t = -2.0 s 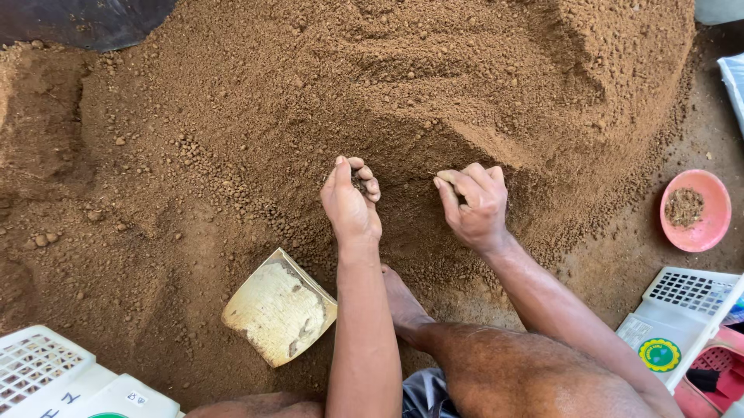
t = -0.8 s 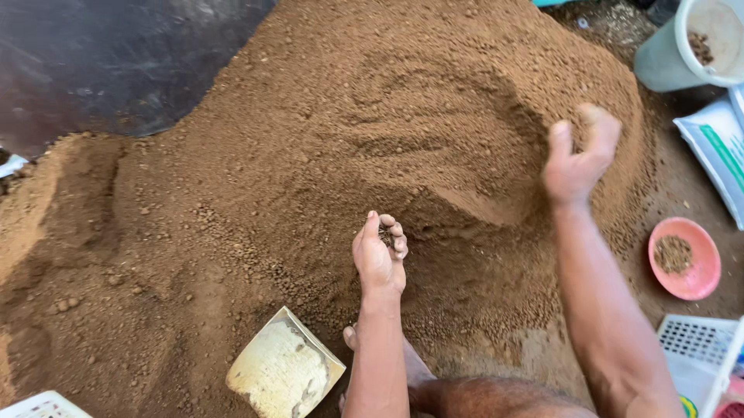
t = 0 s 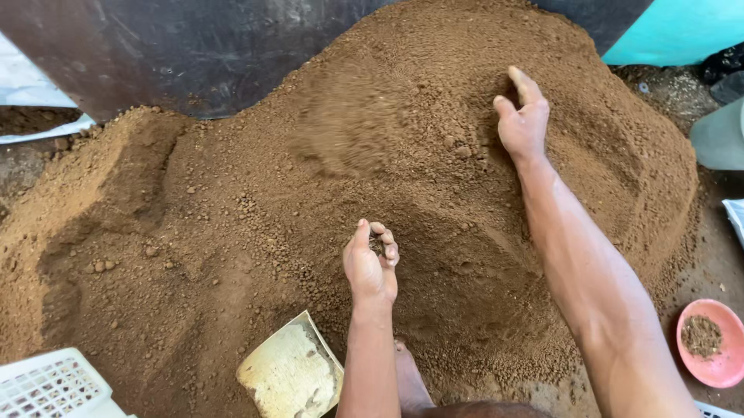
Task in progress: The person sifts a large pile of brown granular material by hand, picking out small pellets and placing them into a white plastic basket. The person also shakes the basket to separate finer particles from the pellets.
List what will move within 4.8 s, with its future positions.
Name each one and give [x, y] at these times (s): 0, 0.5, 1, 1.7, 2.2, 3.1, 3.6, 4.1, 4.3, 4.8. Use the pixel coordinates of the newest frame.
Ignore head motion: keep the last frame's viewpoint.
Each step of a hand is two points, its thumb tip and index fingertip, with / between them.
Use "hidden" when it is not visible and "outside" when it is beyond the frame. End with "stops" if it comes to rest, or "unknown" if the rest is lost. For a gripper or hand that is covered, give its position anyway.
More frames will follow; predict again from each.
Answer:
handful of small brown pellets and bits: [377, 245] [367, 244] [331, 249] [309, 241] [306, 232] [288, 233] [282, 237] [278, 238] [288, 237] [285, 240]
left hand: [360, 220]/[377, 229] [348, 222]/[366, 229] [311, 229]/[328, 234] [287, 225]/[306, 227] [287, 217]/[306, 215] [270, 220]/[288, 218] [262, 225]/[280, 223] [257, 226]/[279, 219] [266, 222]/[286, 220] [265, 225]/[283, 226]
right hand: [495, 99]/[505, 67] [427, 191]/[424, 161] [448, 156]/[442, 143] [330, 171]/[326, 172] [324, 127]/[321, 130] [308, 116]/[305, 118] [303, 116]/[300, 118] [265, 153]/[268, 155] [284, 193]/[280, 197] [325, 112]/[327, 117]

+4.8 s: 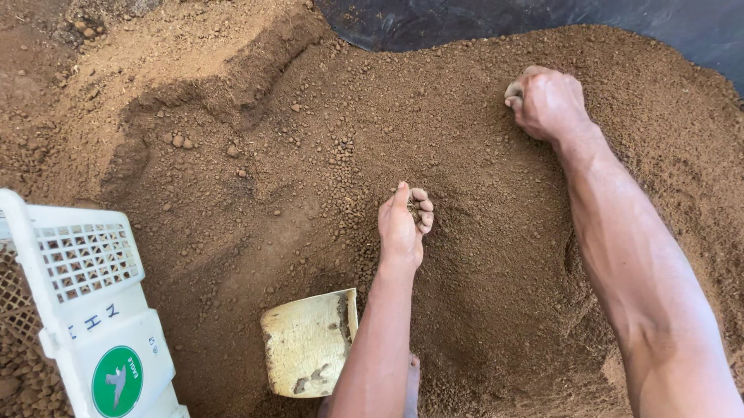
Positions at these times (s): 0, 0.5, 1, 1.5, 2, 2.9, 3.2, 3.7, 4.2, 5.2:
handful of small brown pellets and bits: [414, 209] [434, 215] [455, 226] [486, 246] [540, 268] [593, 307] [590, 308] [582, 303] [580, 302] [606, 333]
left hand: [402, 182]/[421, 194] [422, 187]/[441, 202] [446, 198]/[463, 214] [472, 214]/[501, 230] [536, 235]/[553, 254] [595, 271]/[609, 295] [591, 271]/[604, 295] [582, 268]/[594, 291] [580, 265]/[593, 288] [606, 292]/[635, 322]
right hand: [518, 98]/[514, 104] [560, 172]/[556, 170] [567, 186]/[563, 185] [520, 262]/[514, 255] [609, 365]/[614, 367] [739, 289]/[728, 293] [734, 258]/[728, 262] [732, 265]/[730, 262] [644, 302]/[639, 300] [658, 349]/[648, 349]

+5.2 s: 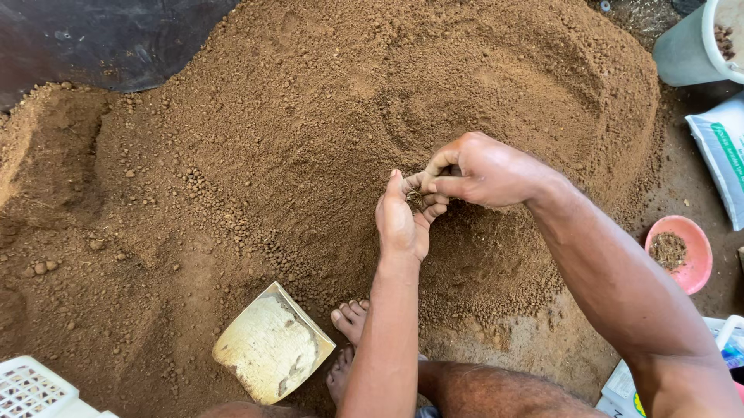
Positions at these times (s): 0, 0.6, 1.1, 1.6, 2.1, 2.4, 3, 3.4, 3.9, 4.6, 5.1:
handful of small brown pellets and bits: [415, 200] [400, 198] [383, 198] [381, 197] [396, 197] [398, 196] [341, 193] [335, 187] [371, 184] [530, 212] [573, 244]
left hand: [391, 171]/[427, 176] [382, 172]/[411, 178] [363, 173]/[396, 176] [359, 172]/[392, 177] [374, 172]/[400, 182] [372, 169]/[399, 178] [311, 169]/[337, 176] [304, 166]/[329, 174] [335, 156]/[358, 164] [509, 175]/[534, 197] [565, 213]/[588, 230]
right hand: [432, 188]/[431, 192] [444, 163]/[438, 162] [440, 173]/[438, 176] [426, 183]/[424, 185] [494, 148]/[489, 148] [464, 188]/[470, 147] [375, 40]/outside [422, 167]/[407, 149] [553, 132]/[567, 112] [630, 176]/[612, 211] [582, 247]/[586, 244]

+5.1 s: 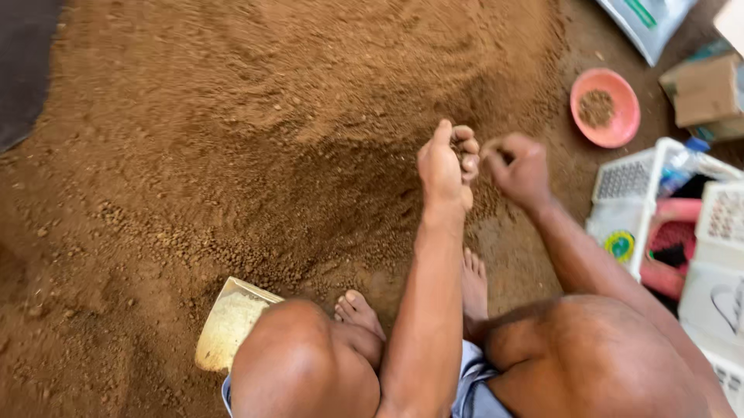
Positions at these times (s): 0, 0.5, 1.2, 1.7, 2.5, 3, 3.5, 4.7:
handful of small brown pellets and bits: [458, 151] [400, 128] [524, 129] [590, 88] hidden hidden hidden hidden
left hand: [450, 124]/[472, 133] [378, 112]/[399, 118] [503, 120]/[521, 129] [548, 85]/[538, 103] [202, 179]/[182, 168] outside outside outside
right hand: [486, 151]/[489, 146] [417, 178]/[420, 172] [515, 169]/[532, 168] [509, 172]/[533, 168] [492, 136]/[510, 132] [417, 130]/[432, 148] [193, 245]/[189, 219] unknown

